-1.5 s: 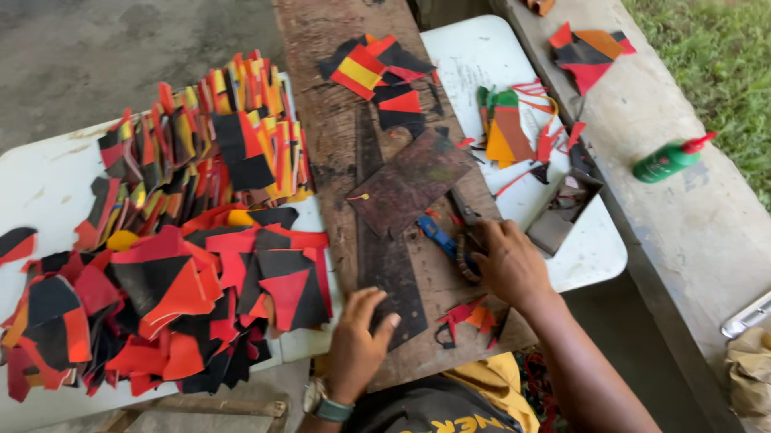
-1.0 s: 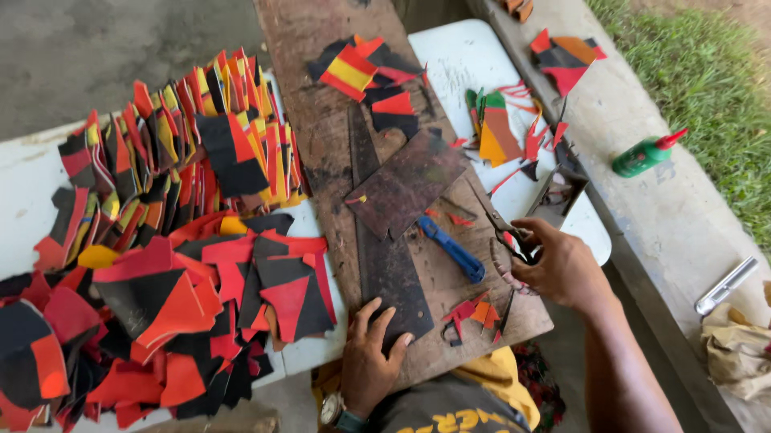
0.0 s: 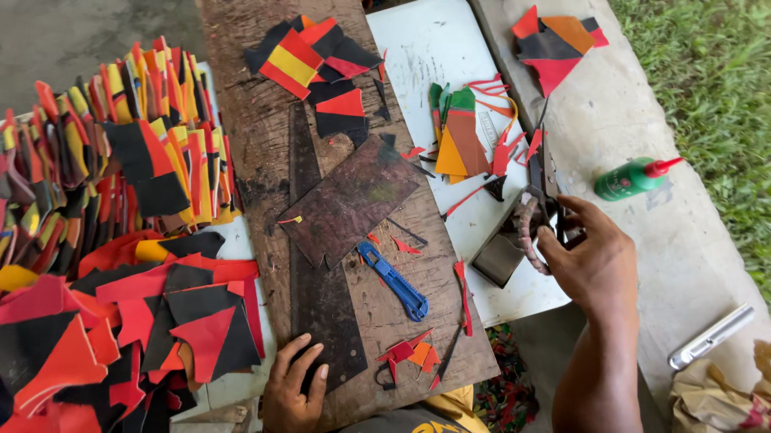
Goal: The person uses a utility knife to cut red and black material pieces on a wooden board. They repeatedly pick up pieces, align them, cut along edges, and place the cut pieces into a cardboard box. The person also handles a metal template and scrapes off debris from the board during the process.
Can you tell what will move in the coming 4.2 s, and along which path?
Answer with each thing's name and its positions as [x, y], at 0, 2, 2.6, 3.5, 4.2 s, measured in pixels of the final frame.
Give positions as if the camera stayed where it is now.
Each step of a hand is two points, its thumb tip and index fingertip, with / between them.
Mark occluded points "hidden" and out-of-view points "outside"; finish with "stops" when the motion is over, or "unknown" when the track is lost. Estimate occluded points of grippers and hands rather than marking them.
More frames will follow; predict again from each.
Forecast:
scissors with wrapped handles: [545, 207] [361, 198] stops
green, brown and yellow patchwork piece: [460, 136] [460, 136] [294, 231] [390, 179] [428, 180]
red, black and orange patchwork piece: [42, 349] [42, 349] [62, 296] stops
left hand: [322, 365]/[317, 347] [160, 325]/[144, 319] [60, 282]/[3, 280] [47, 293]/[18, 288] [45, 298]/[19, 284]

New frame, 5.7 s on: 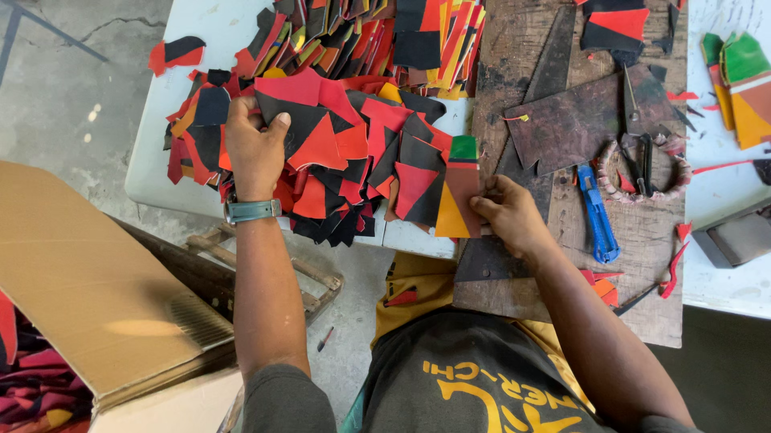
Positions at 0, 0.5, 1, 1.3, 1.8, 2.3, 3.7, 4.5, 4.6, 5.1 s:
green, brown and yellow patchwork piece: [460, 188] [452, 195] [453, 195] [453, 194] [453, 195] [448, 193] [749, 138] stops
blue utility knife: [596, 214] [596, 214] [596, 214] [596, 214] [596, 214] [596, 214] [587, 206] [595, 229] [599, 224] [602, 235]
left hand: [285, 116]/[266, 104] [288, 124]/[266, 109] [272, 130]/[234, 106] [251, 135]/[211, 115] [400, 192]/[388, 182] [397, 179]/[388, 182] [489, 220]/[474, 194] [516, 282]/[497, 228] [517, 282]/[499, 228] [508, 284]/[485, 234]
right hand: [474, 199]/[475, 196] [466, 203]/[465, 200] [467, 203]/[467, 202] [467, 204]/[467, 203] [467, 205]/[468, 203] [460, 203]/[461, 201] [585, 240]/[611, 203] [577, 247]/[574, 235] [570, 243]/[565, 234] [578, 251]/[572, 242]

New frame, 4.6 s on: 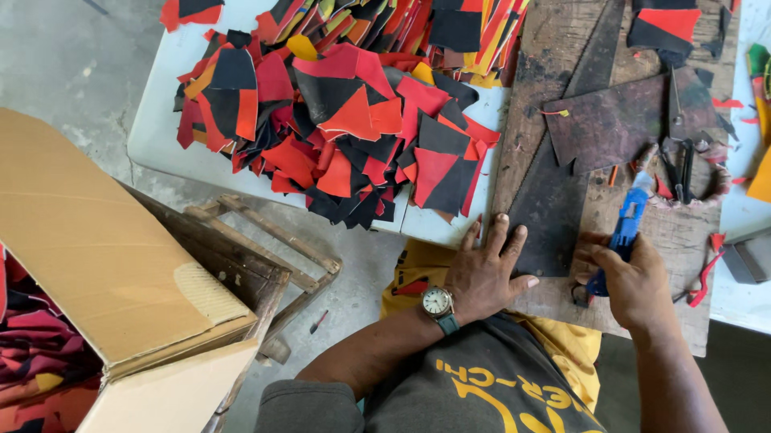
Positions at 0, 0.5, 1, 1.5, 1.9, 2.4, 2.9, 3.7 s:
blue utility knife: [624, 231] [627, 240] [677, 203] outside hidden hidden hidden hidden
dark tapered saw blade: [557, 186] [557, 186] [604, 184] [628, 89] stops
notched metal template: [626, 118] [626, 118] [626, 118] [626, 118] [651, 96] [635, 85] [619, 116] [591, 169]
red, black and orange patchwork piece: [339, 94] [339, 94] [339, 94] [339, 94] [339, 94] [339, 89] [354, 81] [339, 70]
left hand: [536, 282]/[521, 226] [527, 284]/[507, 231] [529, 290]/[512, 224] [516, 283]/[503, 234] [319, 148]/[305, 143] [331, 117]/[298, 98] [338, 92]/[319, 87] [323, 95]/[314, 90]
right hand: [592, 247]/[586, 238] [599, 256]/[593, 246] [618, 230]/[639, 224] [716, 205]/[750, 207] [636, 148]/[680, 82] [612, 126]/[637, 42] [615, 108]/[643, 56] [631, 138]/[629, 124]

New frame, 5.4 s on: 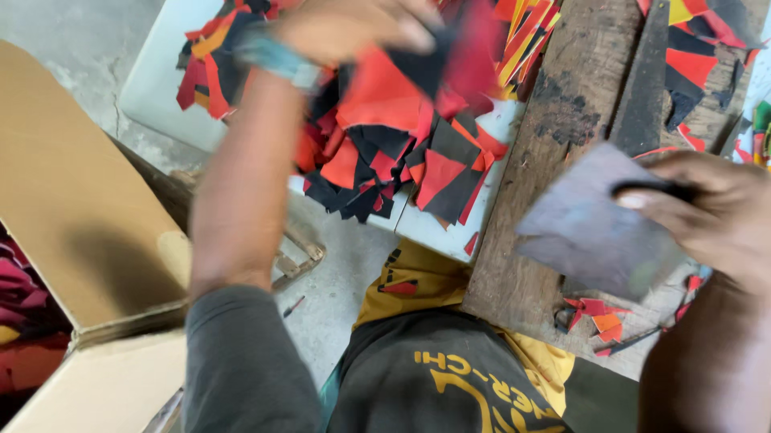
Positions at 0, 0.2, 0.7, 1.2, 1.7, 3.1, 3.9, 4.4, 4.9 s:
dark tapered saw blade: [638, 114] [638, 114] [638, 114] [638, 114] [638, 114] [638, 114] [638, 114] [638, 114] [664, 190]
notched metal template: [606, 223] [618, 240] [570, 241] [570, 246] [543, 221] [765, 264] [589, 255] [699, 241] outside
red, black and orange patchwork piece: [422, 66] [250, 15] [246, 64] stops
pink-red, black and orange-banded patchwork piece: [383, 108] [383, 108] [388, 80] [385, 63] [394, 10] [558, 206] [548, 219] [552, 216] [545, 198]
left hand: [408, 87]/[426, 60] [237, 2]/outside [373, 118]/[356, 68] [367, 92]/[343, 33] [371, 51]/[345, 36] [508, 229]/[535, 205] [507, 251]/[543, 232] [506, 220]/[510, 173] [516, 224]/[523, 196]
right hand: [622, 193]/[627, 183] [642, 212]/[648, 209] [582, 216]/[589, 207] [582, 218]/[588, 213] [574, 176]/[568, 153] outside [578, 229]/[605, 205] [679, 247]/[714, 219] [586, 280]/[651, 230]

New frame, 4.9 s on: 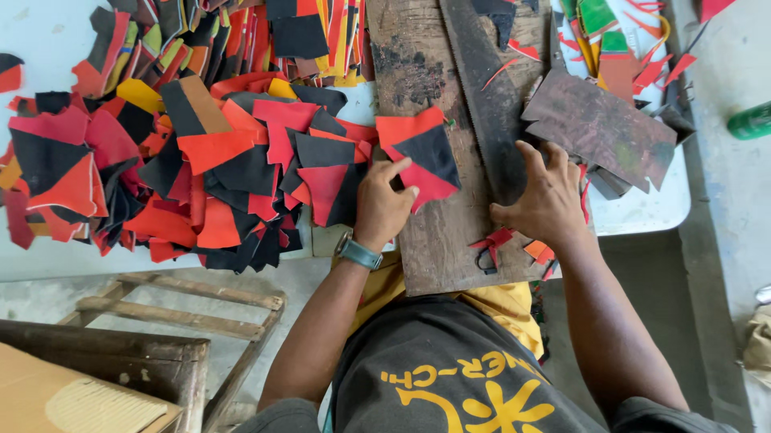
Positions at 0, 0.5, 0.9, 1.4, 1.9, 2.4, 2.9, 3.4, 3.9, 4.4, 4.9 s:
blue utility knife: [598, 127] [598, 127] [598, 127] [598, 127] [598, 127] [604, 103] [488, 94] [583, 124] [528, 147] [491, 146] [482, 149]
dark tapered saw blade: [492, 108] [471, 128] [447, 164] [438, 157] [434, 161] [434, 174] [437, 170] [436, 168] [434, 159] [417, 137] [395, 122]
pink-red, black and orange-banded patchwork piece: [418, 158] [423, 148] [392, 119] stops
left hand: [416, 189]/[409, 161] [412, 165]/[387, 104] [438, 195]/[428, 139] [428, 198]/[417, 134] [419, 198]/[418, 123] [426, 179]/[418, 123] [429, 163]/[421, 109] [429, 171]/[423, 116] [432, 172]/[425, 117] [439, 174]/[433, 101] [445, 176]/[435, 100]
right hand: [497, 209]/[524, 140] [472, 232]/[465, 193] [491, 195]/[496, 153] [686, 54]/[661, 30] [603, 96]/[621, 72] [609, 134]/[615, 109] [471, 112]/[499, 100] [570, 128]/[578, 122] [521, 129]/[517, 134] [476, 119]/[487, 129] [458, 116]/[475, 124]

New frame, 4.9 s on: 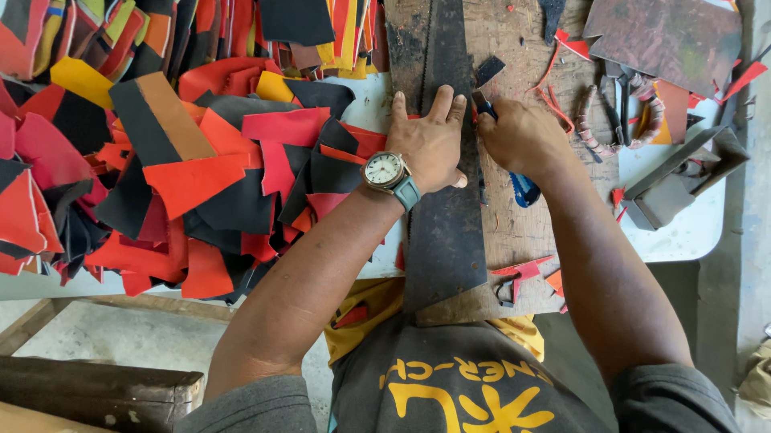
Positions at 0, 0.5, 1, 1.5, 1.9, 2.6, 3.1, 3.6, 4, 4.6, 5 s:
blue utility knife: [511, 162] [505, 184] [504, 273] [528, 194] [514, 162] [509, 223] [538, 239] [503, 166] [506, 196] [531, 204] [521, 192]
left hand: [462, 185]/[458, 92] [462, 176]/[458, 91] [460, 178]/[455, 87] [459, 183]/[450, 137] [459, 176]/[452, 134] [461, 167]/[453, 115] [462, 192]/[456, 109] stops
right hand: [483, 114]/[499, 121] [475, 141]/[496, 147] [481, 227]/[500, 234] [505, 153]/[516, 156] [485, 116]/[500, 124] [479, 176]/[494, 181] [507, 193]/[519, 196] [475, 123]/[499, 129] [477, 160]/[498, 166] [507, 157]/[523, 161] [478, 173]/[505, 160]

